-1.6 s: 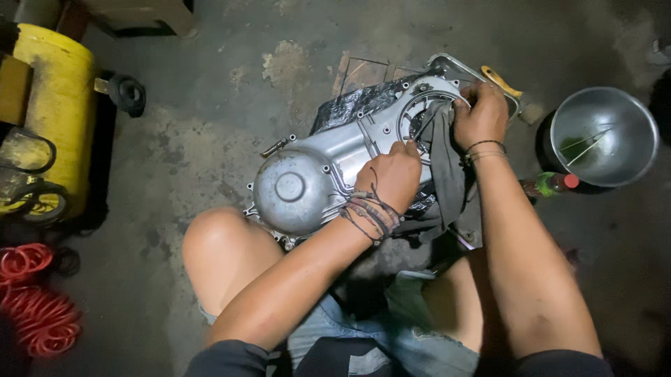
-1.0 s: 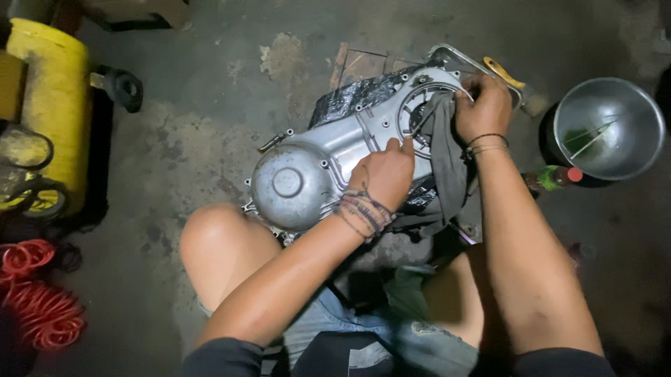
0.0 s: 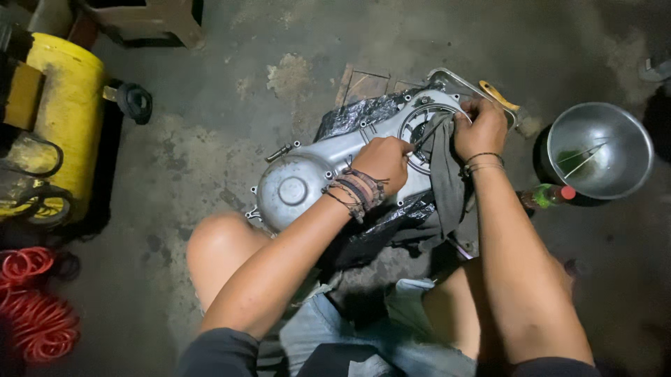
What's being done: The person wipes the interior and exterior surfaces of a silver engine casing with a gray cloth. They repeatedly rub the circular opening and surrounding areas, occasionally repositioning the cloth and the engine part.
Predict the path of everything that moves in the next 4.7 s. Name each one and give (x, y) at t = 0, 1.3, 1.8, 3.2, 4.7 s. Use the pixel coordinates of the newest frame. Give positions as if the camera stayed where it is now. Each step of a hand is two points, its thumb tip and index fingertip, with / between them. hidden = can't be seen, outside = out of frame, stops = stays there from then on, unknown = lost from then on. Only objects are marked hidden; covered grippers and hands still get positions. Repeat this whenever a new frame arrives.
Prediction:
silver engine casing: (351, 157) (350, 158) (351, 157) (352, 159) (388, 196)
gray cloth: (445, 173) (444, 174) (446, 175) (445, 183) (451, 130)
yellow-handled screwdriver: (413, 148) (413, 140) (413, 146) (396, 157) (482, 104)
left hand: (402, 158)/(410, 156) (402, 159)/(399, 158) (397, 175)/(403, 154) (379, 179)/(379, 179) (355, 197)/(343, 177)
right hand: (459, 115)/(465, 109) (459, 112)/(465, 107) (459, 112)/(465, 107) (438, 149)/(450, 135) (463, 133)/(481, 128)

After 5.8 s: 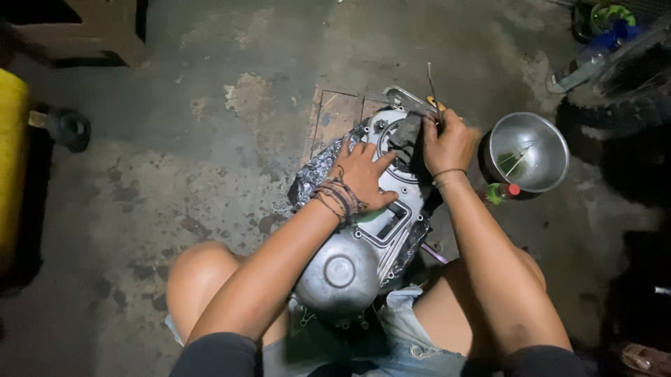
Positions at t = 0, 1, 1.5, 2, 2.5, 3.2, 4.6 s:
gray cloth: (413, 138) (426, 139) (428, 137) (425, 140) (425, 140) (421, 139) (429, 149)
yellow-handled screwdriver: (434, 97) (483, 214) (491, 213) hidden hidden hidden (470, 146)
left hand: (396, 196)/(392, 154) (405, 173)/(389, 139) (402, 178)/(386, 140) (404, 176)/(386, 138) (404, 176)/(386, 138) (404, 177)/(386, 138) (389, 132)/(380, 130)
right hand: (427, 119)/(435, 123) (424, 164)/(411, 145) (432, 166)/(416, 144) (419, 178)/(408, 159) (430, 174)/(416, 151) (434, 161)/(428, 150) (459, 149)/(480, 161)

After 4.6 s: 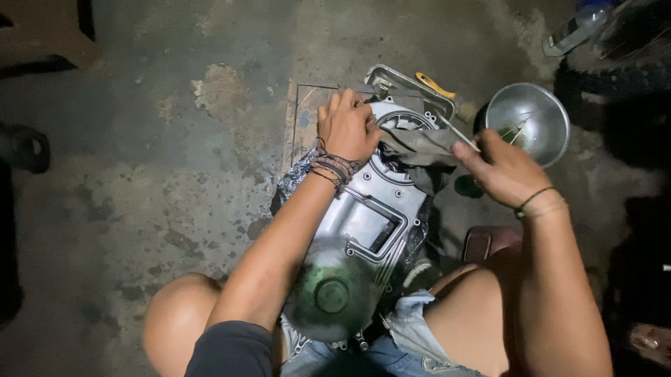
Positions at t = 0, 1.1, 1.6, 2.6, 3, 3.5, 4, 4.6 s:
yellow-handled screwdriver: (468, 141) hidden hidden (378, 211) (382, 208) (380, 209) (388, 213) (396, 220)
right hand: (455, 147)/(479, 156) (412, 163)/(407, 148) (411, 163)/(396, 141) (393, 138)/(393, 159) (393, 136)/(392, 159) (389, 150)/(389, 134) (388, 156)/(392, 141) (404, 157)/(397, 138)

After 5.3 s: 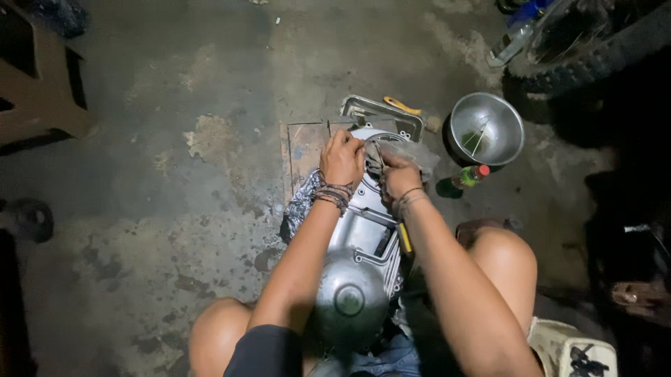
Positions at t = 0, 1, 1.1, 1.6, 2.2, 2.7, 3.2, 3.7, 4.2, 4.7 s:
yellow-handled screwdriver: (403, 230) (454, 210) (459, 208) (465, 209) (472, 211) (446, 218) (421, 224) (396, 230) (403, 228) (427, 219)
left hand: (363, 149)/(362, 147) (363, 164)/(363, 145) (361, 169)/(361, 145) (365, 185)/(361, 159) (367, 199)/(361, 167) stops
right hand: (386, 169)/(380, 155) (393, 167)/(381, 155) (398, 165)/(384, 152) (398, 174)/(381, 169) (413, 164)/(400, 156) (395, 166)/(388, 153) (398, 171)/(398, 171) (385, 168)/(385, 151) (385, 169)/(385, 152) (397, 166)/(387, 148)

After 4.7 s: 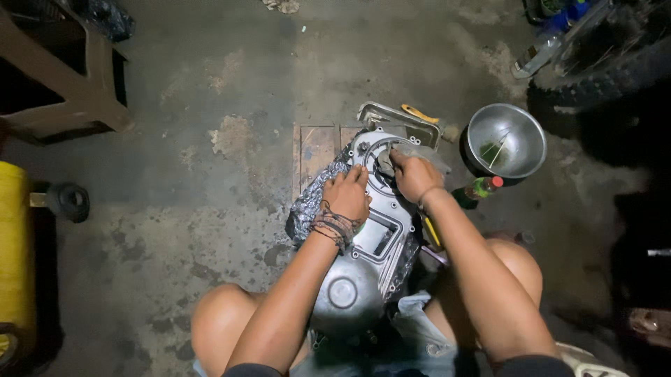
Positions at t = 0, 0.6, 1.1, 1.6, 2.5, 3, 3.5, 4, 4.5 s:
gray cloth: (417, 157) (394, 161) (423, 160) stops
yellow-handled screwdriver: (429, 225) (442, 210) (400, 223) (412, 230) (429, 225) (418, 225) (419, 235) (414, 235) (413, 226)
right hand: (401, 171)/(394, 153) (403, 157)/(394, 147) (391, 171)/(396, 158) (400, 174)/(403, 173) (396, 169)/(388, 159) (397, 166)/(394, 156) (397, 174)/(396, 155) (396, 172)/(395, 155) (401, 167)/(401, 162)

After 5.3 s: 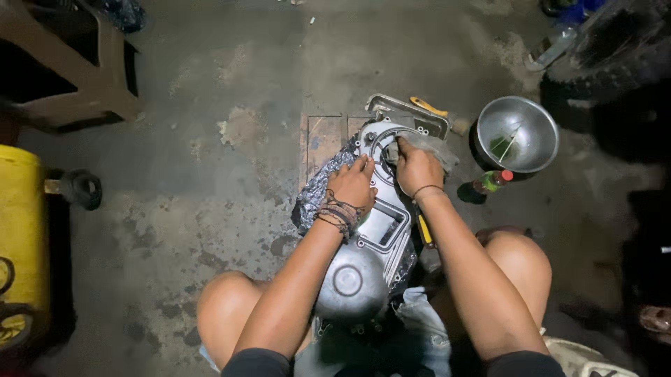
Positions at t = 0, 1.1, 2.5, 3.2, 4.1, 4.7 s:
gray cloth: (432, 148) (432, 148) (429, 148) (439, 155) (440, 153) (412, 152)
yellow-handled screwdriver: (423, 224) (431, 229) (423, 226) (393, 202) (422, 208) hidden
right hand: (401, 158)/(398, 141) (414, 161)/(409, 156) (408, 161)/(412, 154) (414, 149)/(418, 145) (411, 147)/(412, 143) (413, 160)/(416, 152)

